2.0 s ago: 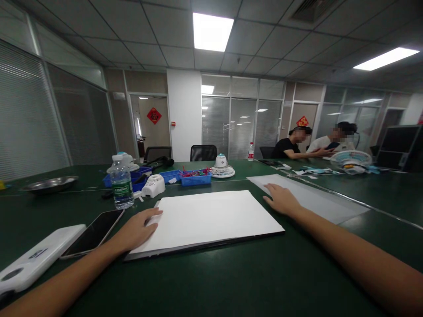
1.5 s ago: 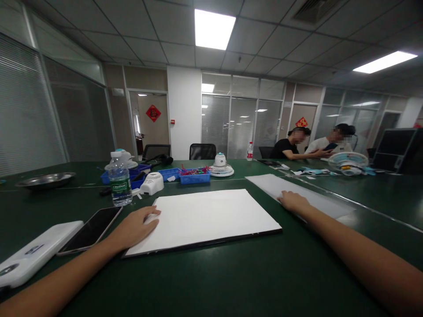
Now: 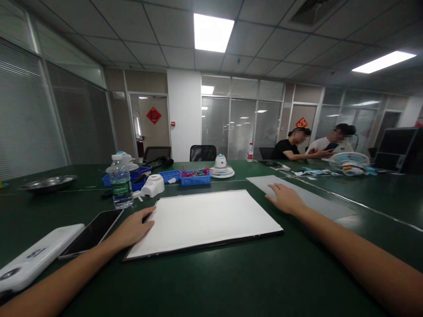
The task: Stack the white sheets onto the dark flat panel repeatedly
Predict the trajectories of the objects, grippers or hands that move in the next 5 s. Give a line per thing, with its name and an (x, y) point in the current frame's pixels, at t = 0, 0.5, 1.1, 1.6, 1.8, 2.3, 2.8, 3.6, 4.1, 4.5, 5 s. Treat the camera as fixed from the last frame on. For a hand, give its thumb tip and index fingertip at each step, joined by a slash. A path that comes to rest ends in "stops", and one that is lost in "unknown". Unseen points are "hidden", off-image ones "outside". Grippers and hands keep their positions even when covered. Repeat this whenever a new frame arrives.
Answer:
dark flat panel: (205, 225) (205, 225) (205, 225) (205, 225) (205, 225) (205, 225) (205, 225) (205, 223) (205, 232) (206, 225) (209, 213)
opaque white sheet: (205, 219) (205, 219) (205, 219) (205, 219) (205, 219) (205, 219) (205, 219) (205, 217) (203, 213) (203, 209) (208, 202)
translucent white sheet: (297, 195) (297, 196) (215, 202) (203, 220) (203, 221) (203, 219) (203, 220) (205, 216) (203, 212) (203, 208) (208, 201)
left hand: (153, 220)/(154, 206) (154, 220)/(157, 208) (156, 214)/(158, 209) (156, 209)/(157, 206) (159, 218)/(157, 207) (159, 220)/(160, 212) (160, 223)/(162, 213) (156, 211)/(158, 210) (153, 221)/(159, 212) (152, 232)/(162, 208) (158, 221)/(165, 206)
right hand: (266, 196)/(268, 187) (276, 202)/(280, 197) (250, 207)/(247, 200) (249, 241)/(234, 219) (248, 242)/(233, 221) (245, 240)/(233, 229) (244, 249)/(228, 220) (243, 243)/(239, 243) (248, 235)/(235, 235) (250, 228)/(239, 227) (246, 208)/(241, 206)

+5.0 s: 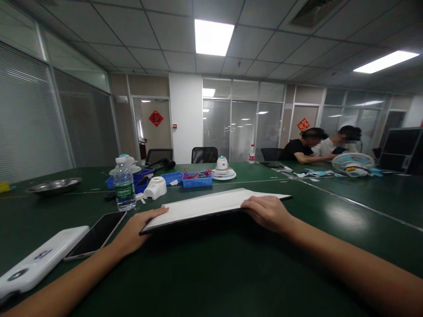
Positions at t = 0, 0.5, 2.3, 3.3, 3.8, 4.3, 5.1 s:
dark flat panel: (211, 215) (269, 190) (297, 198) (189, 238) (199, 238) stops
opaque white sheet: (210, 204) hidden hidden (316, 209) stops
translucent white sheet: (210, 203) (206, 187) (256, 182) stops
translucent grayish sheet: hidden hidden hidden (304, 215) (297, 214) (210, 235) (201, 229)
translucent grayish sheet: hidden hidden hidden (317, 197) (317, 197) (317, 197) (321, 206)
left hand: (161, 223)/(167, 208) (161, 225)/(160, 208) (160, 224)/(159, 210) (155, 225)/(159, 218) (159, 227)/(162, 217) (167, 235)/(166, 215) (156, 225)/(164, 222)
right hand: (248, 210)/(243, 208) (287, 176)/(288, 170) (294, 168)/(294, 161) (251, 211)/(250, 201) (258, 201)/(259, 200) (223, 290)/(201, 263) (284, 202)/(281, 202)

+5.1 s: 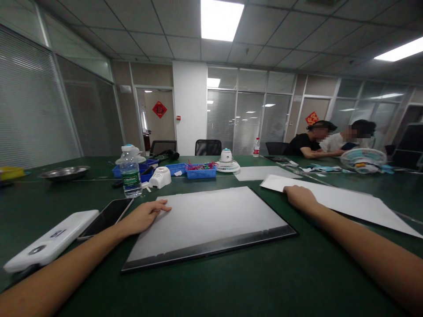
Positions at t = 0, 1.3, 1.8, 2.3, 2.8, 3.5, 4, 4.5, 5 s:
opaque white sheet: (336, 199) (336, 199) (336, 199) (336, 199) (334, 202) (248, 209) (211, 221) (202, 225) (207, 220)
translucent grayish sheet: (330, 199) (215, 218) (207, 220) (206, 221) (202, 222) (202, 222) (202, 222) hidden hidden
left hand: (162, 210)/(170, 208) (165, 209)/(171, 198) (166, 214)/(170, 199) (166, 213)/(170, 201) (162, 212)/(168, 202) (166, 207)/(168, 202) (165, 209)/(165, 197) (164, 210)/(164, 199) (167, 207)/(159, 198)
right hand: (289, 194)/(287, 194) (239, 225)/(230, 213) (246, 208)/(244, 205) (256, 205)/(266, 207) (288, 194)/(288, 195) (239, 232)/(232, 225) (256, 200)/(258, 203) (254, 201)/(251, 200) (260, 189)/(260, 182)

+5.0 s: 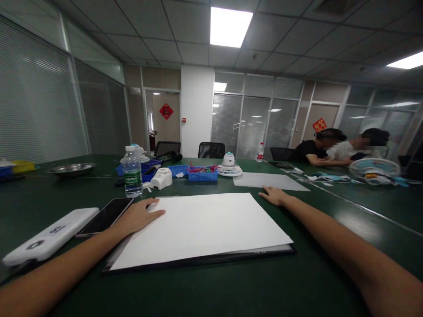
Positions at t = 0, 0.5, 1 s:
translucent white sheet: (270, 180) (271, 184) (337, 227)
right hand: (260, 196)/(262, 189) (261, 196)/(260, 189) (273, 206)/(278, 209)

